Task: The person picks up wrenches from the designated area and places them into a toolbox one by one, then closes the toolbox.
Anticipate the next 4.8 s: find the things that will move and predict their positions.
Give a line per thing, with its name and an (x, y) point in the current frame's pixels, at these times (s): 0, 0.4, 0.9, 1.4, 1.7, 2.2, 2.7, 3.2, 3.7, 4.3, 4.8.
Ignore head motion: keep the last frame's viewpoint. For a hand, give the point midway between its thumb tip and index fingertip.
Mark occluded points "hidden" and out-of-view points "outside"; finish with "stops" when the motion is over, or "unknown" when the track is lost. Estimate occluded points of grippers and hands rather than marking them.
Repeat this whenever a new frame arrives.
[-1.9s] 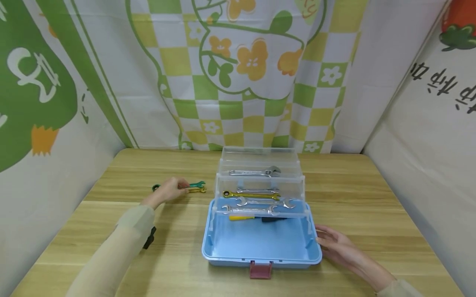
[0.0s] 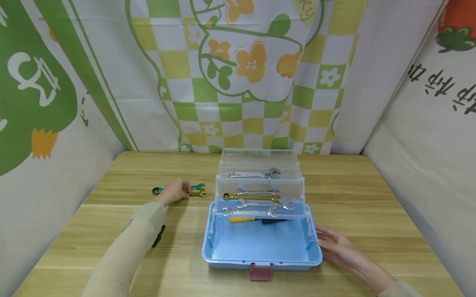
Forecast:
small gold ratchet wrench: (186, 195) (186, 196) (186, 189) (189, 179) (193, 172) (198, 162) (207, 156) (220, 153) (235, 150) (247, 149) (257, 151)
left hand: (185, 194) (185, 195) (185, 191) (189, 180) (192, 173) (196, 162) (205, 155) (217, 152) (230, 151) (243, 149) (253, 152)

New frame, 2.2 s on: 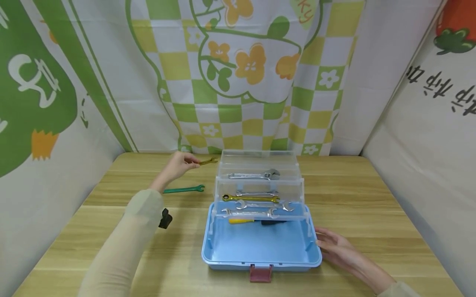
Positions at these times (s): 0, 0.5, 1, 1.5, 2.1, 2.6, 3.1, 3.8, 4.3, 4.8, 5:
small gold ratchet wrench: (198, 163) (207, 157) (219, 154) (234, 151) (247, 150) (256, 152) (260, 157) (258, 164) (258, 164) (255, 164) (253, 163)
left hand: (196, 163) (205, 157) (216, 154) (230, 152) (243, 150) (252, 153) (256, 157) (255, 163) (255, 162) stops

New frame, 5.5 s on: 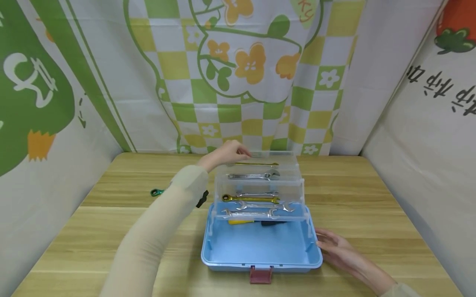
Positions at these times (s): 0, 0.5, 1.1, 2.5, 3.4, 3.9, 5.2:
green ratchet wrench: (159, 192) (159, 192) (159, 192) (159, 192) (179, 190) (179, 191) (176, 192)
left hand: (244, 157) (228, 155) (207, 163) (182, 186) (182, 189) stops

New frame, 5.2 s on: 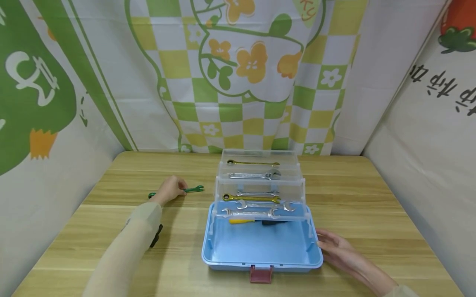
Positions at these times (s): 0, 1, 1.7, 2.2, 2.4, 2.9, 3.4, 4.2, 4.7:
green ratchet wrench: (177, 191) (183, 178) (188, 167) (198, 158) (203, 155) (215, 149) (232, 145) (250, 144) (259, 147)
left hand: (182, 191) (185, 178) (191, 167) (198, 158) (201, 156) (214, 149) (231, 145) (249, 144) (258, 147)

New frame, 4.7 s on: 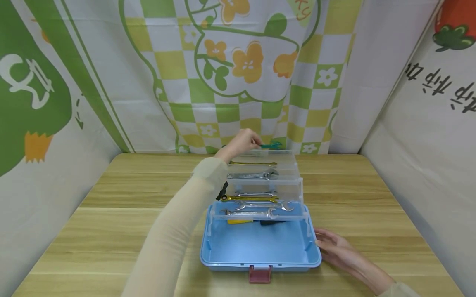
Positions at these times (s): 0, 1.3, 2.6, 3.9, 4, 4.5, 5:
green ratchet wrench: (256, 147) (262, 156) (261, 159) stops
left hand: (255, 147) (264, 156) (258, 157) (231, 152) (226, 152) (205, 158) (205, 173)
right hand: (305, 231) (306, 231) (305, 233) (308, 213) (308, 209) (305, 189) (297, 183)

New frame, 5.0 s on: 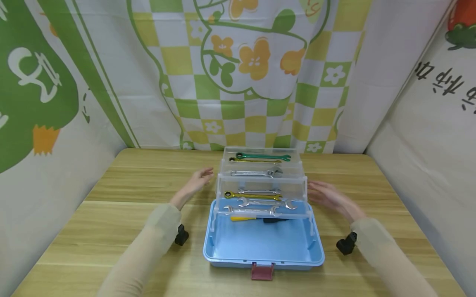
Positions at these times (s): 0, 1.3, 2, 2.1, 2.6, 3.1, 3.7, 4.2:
small gold ratchet wrench: (255, 161) (255, 161) (256, 161) (256, 161) (256, 167) (257, 173) (257, 180) (257, 184)
green ratchet wrench: (263, 157) (263, 157) (264, 156) (264, 157) (265, 162) (265, 167) (266, 174) (265, 178)

